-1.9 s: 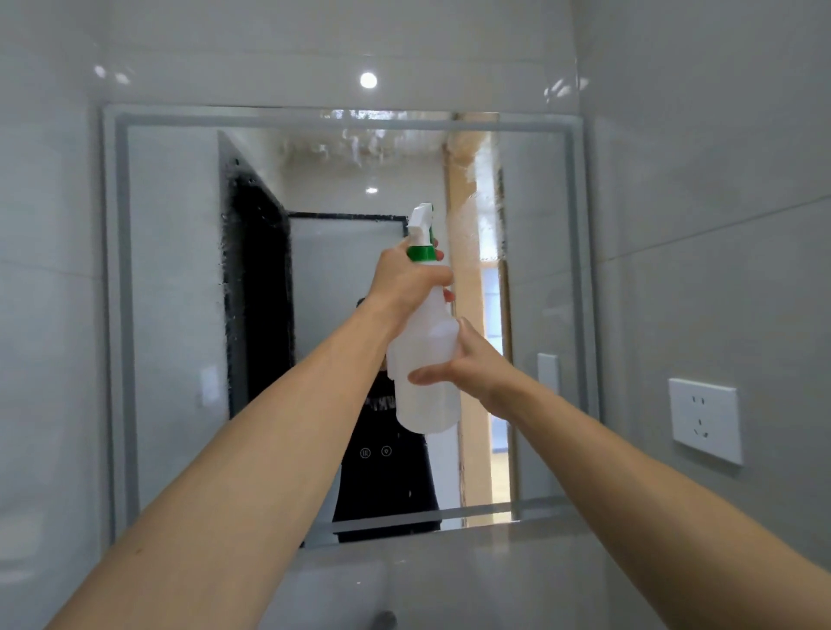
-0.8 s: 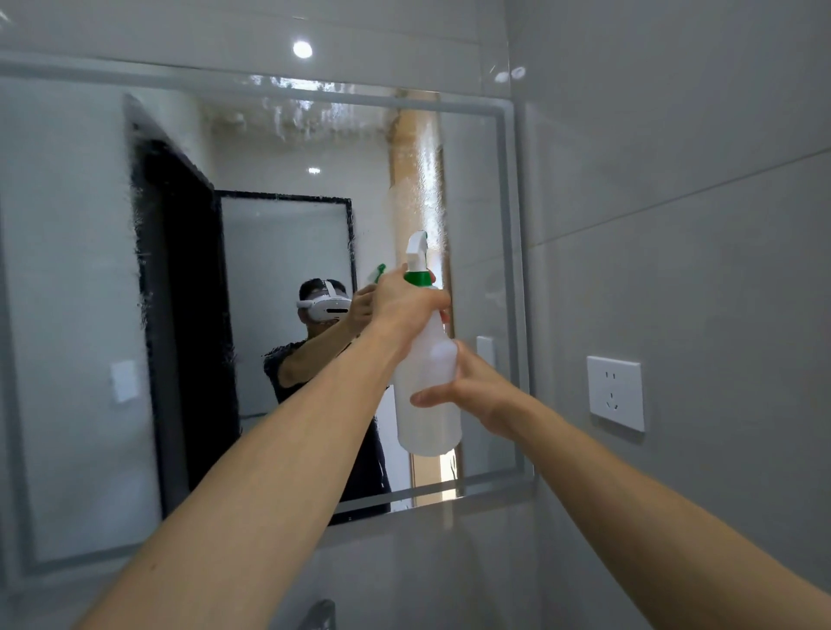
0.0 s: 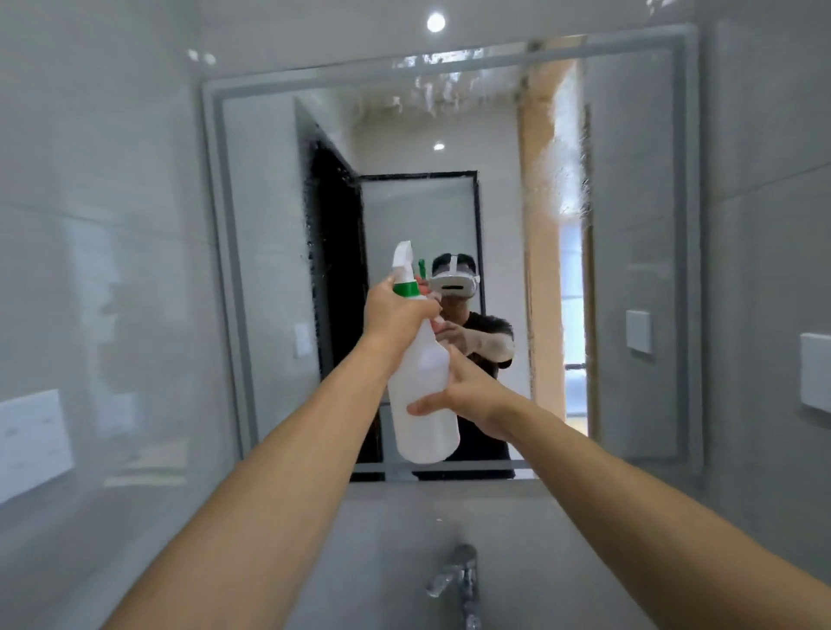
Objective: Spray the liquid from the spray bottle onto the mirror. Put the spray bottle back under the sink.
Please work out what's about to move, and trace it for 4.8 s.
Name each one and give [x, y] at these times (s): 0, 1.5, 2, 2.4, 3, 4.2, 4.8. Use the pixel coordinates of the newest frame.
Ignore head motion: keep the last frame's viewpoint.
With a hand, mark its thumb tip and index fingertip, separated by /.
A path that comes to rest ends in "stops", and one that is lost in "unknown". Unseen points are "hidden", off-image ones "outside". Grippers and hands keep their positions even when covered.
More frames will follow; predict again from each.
white spray bottle with green trigger: [421, 370] [260, 525] [271, 576] [286, 615] [400, 595] outside outside
left hand: [435, 315]/[427, 294] [276, 470]/[269, 441] [286, 513]/[281, 479] [306, 543]/[297, 513] [419, 543]/[409, 514] [657, 541]/[688, 573] outside
right hand: [406, 413]/[414, 356] [241, 584]/[269, 503] outside/[280, 561] outside/[295, 599] outside/[406, 577] outside outside

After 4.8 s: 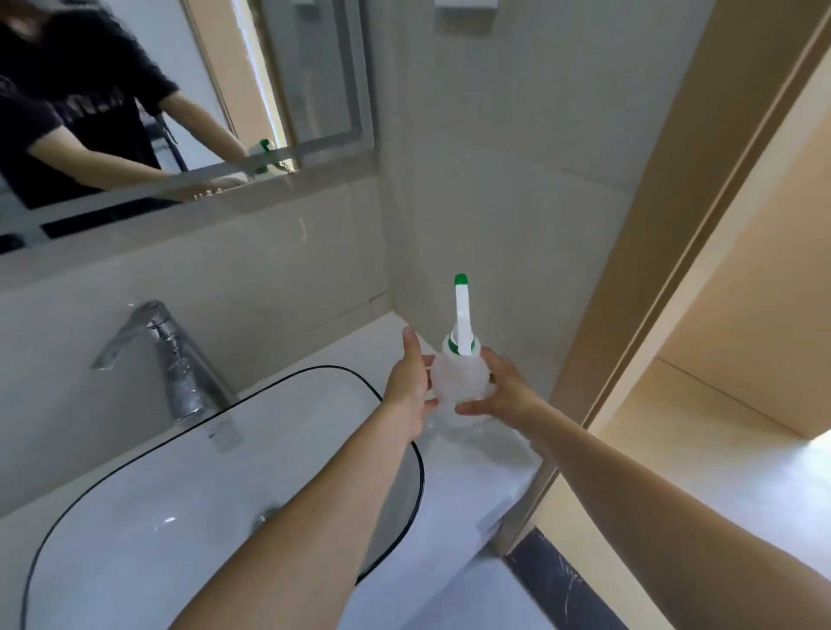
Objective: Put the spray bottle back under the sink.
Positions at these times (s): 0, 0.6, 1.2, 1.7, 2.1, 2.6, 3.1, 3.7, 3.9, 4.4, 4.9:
white spray bottle with green trigger: [461, 365] [474, 404] [476, 407] [476, 407] [476, 407] [476, 407] [476, 407] [476, 407] [476, 407] hidden hidden
left hand: [408, 332]/[444, 362] [435, 370]/[467, 398] [425, 360]/[433, 385] [331, 273]/[352, 282] outside/[30, 321] outside unknown
right hand: [446, 412]/[459, 357] [485, 438]/[477, 392] [505, 395]/[488, 367] [483, 274]/[474, 252] [243, 297]/[236, 269] outside outside outside outside outside outside

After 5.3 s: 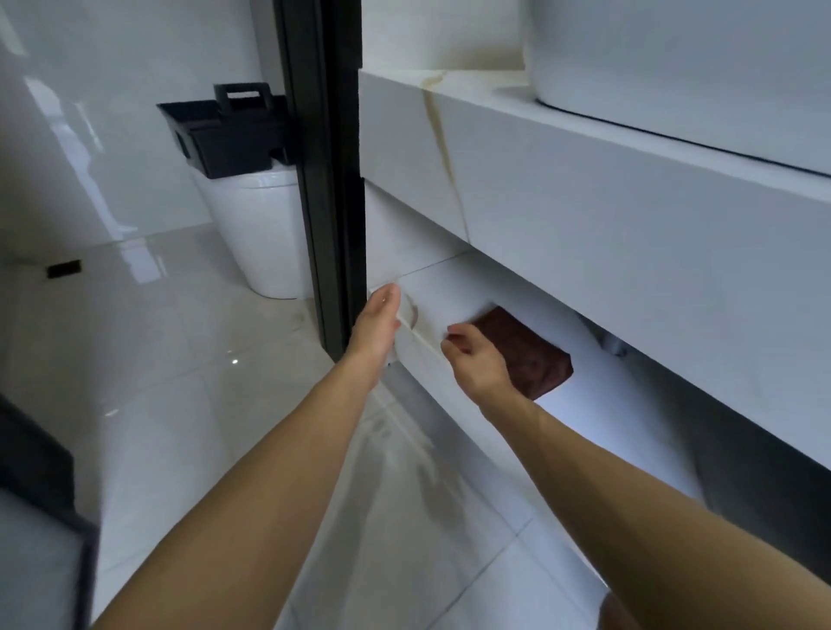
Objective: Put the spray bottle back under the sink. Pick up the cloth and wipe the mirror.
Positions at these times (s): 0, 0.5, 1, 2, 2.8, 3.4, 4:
folded brown cloth: [522, 353] [511, 358] [515, 361] [514, 398] [167, 7] hidden hidden
left hand: [396, 285]/[397, 283] [488, 331]/[483, 314] [499, 358]/[497, 341] [496, 350]/[502, 339] [147, 33]/[136, 7] unknown
right hand: [443, 342]/[446, 332] [540, 365]/[541, 347] [528, 375]/[542, 361] [542, 378]/[543, 364] [257, 43]/[252, 33] unknown

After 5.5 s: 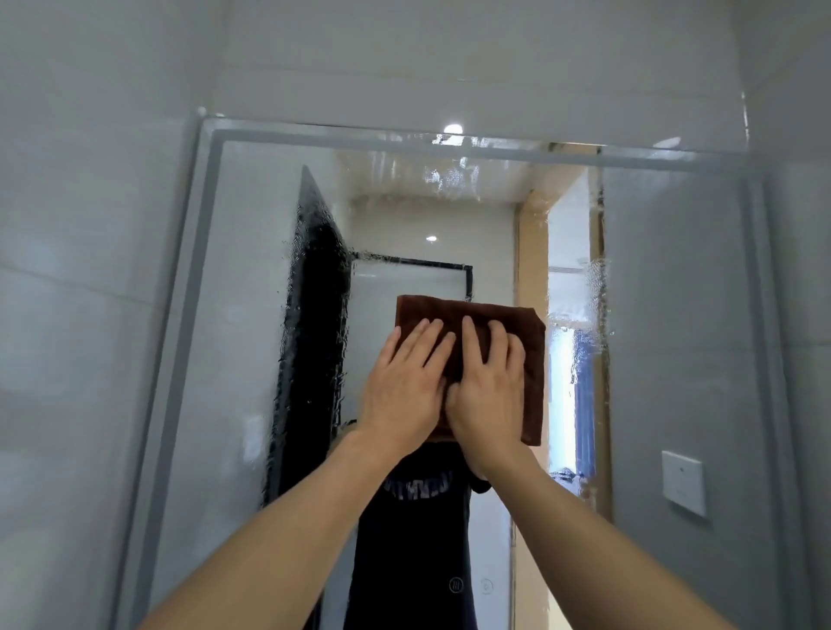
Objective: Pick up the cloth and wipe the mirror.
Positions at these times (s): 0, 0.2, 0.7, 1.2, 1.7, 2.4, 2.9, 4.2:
folded brown cloth: [469, 369] [481, 351] [424, 338] [429, 294] [440, 254] [401, 272] [508, 276] [583, 301]
left hand: [445, 372]/[445, 332] [420, 347]/[428, 325] [324, 331]/[331, 310] [314, 297]/[321, 271] [313, 306]/[327, 266] [449, 257]/[420, 222] [554, 292]/[554, 248] [631, 333]/[649, 285]
right hand: [466, 379]/[475, 325] [434, 340]/[463, 303] [385, 359]/[387, 309] [371, 304]/[385, 258] [383, 263]/[392, 219] [485, 257]/[467, 220] [597, 267]/[583, 233] [665, 265]/[663, 223]

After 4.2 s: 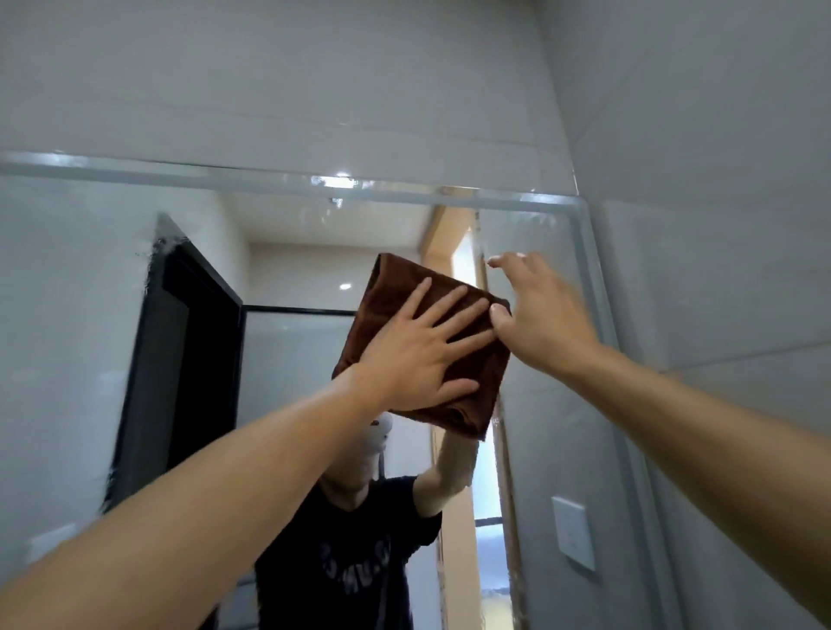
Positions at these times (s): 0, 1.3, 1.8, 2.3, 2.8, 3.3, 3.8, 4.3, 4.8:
folded brown cloth: [428, 346] [483, 287] [519, 242] [550, 254] [570, 448] [523, 359] [583, 552] [599, 585] [547, 474]
left hand: [478, 378]/[492, 324] [535, 302]/[535, 256] [573, 253]/[569, 214] [610, 266]/[604, 215] [630, 489]/[642, 429] [590, 368]/[569, 312] [639, 610]/[657, 540] outside/[667, 561] [612, 510]/[609, 443]
right hand: [495, 302]/[491, 259] [577, 297]/[569, 249] [589, 286]/[583, 246] [619, 289]/[614, 236] [632, 339]/[616, 285] [631, 345]/[620, 299] [653, 390]/[634, 339] [703, 463]/[678, 409] [710, 501]/[689, 450]

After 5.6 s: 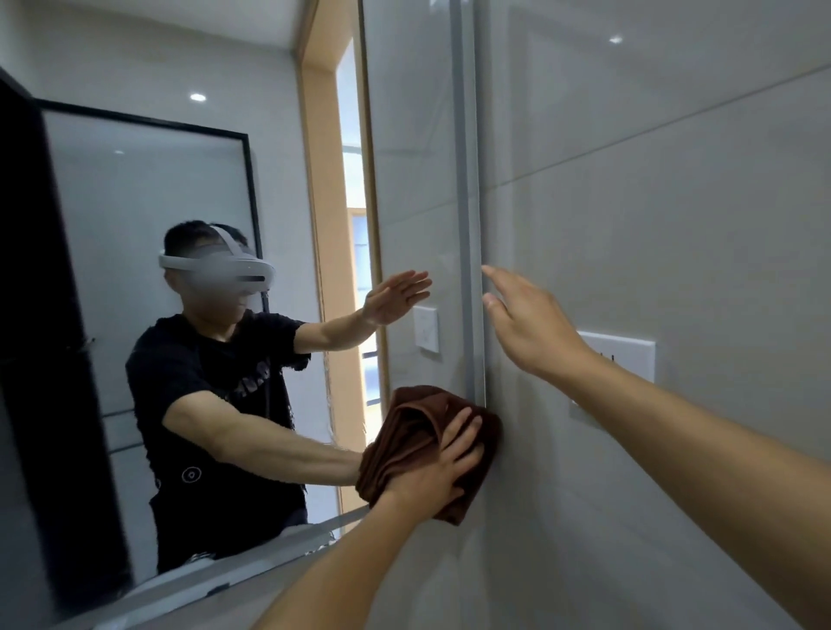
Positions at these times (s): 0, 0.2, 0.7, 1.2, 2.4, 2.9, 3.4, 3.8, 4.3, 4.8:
folded brown cloth: [430, 452] [423, 419] [437, 466] [304, 493] [262, 307] [360, 376] [108, 313] [126, 239] [256, 141] [152, 69]
left hand: [455, 491]/[470, 444] [456, 454]/[471, 406] [463, 500]/[477, 451] [336, 538]/[362, 476] [112, 161]/[148, 153] [207, 282]/[215, 240] outside outside outside outside
right hand: [489, 294]/[487, 265] [486, 303]/[485, 274] [479, 379]/[479, 350] [433, 366]/[435, 338] [182, 297]/[225, 235] [330, 363]/[342, 323] [17, 341]/[17, 255] [48, 261]/[9, 177] [191, 120]/[202, 53] [65, 34]/outside

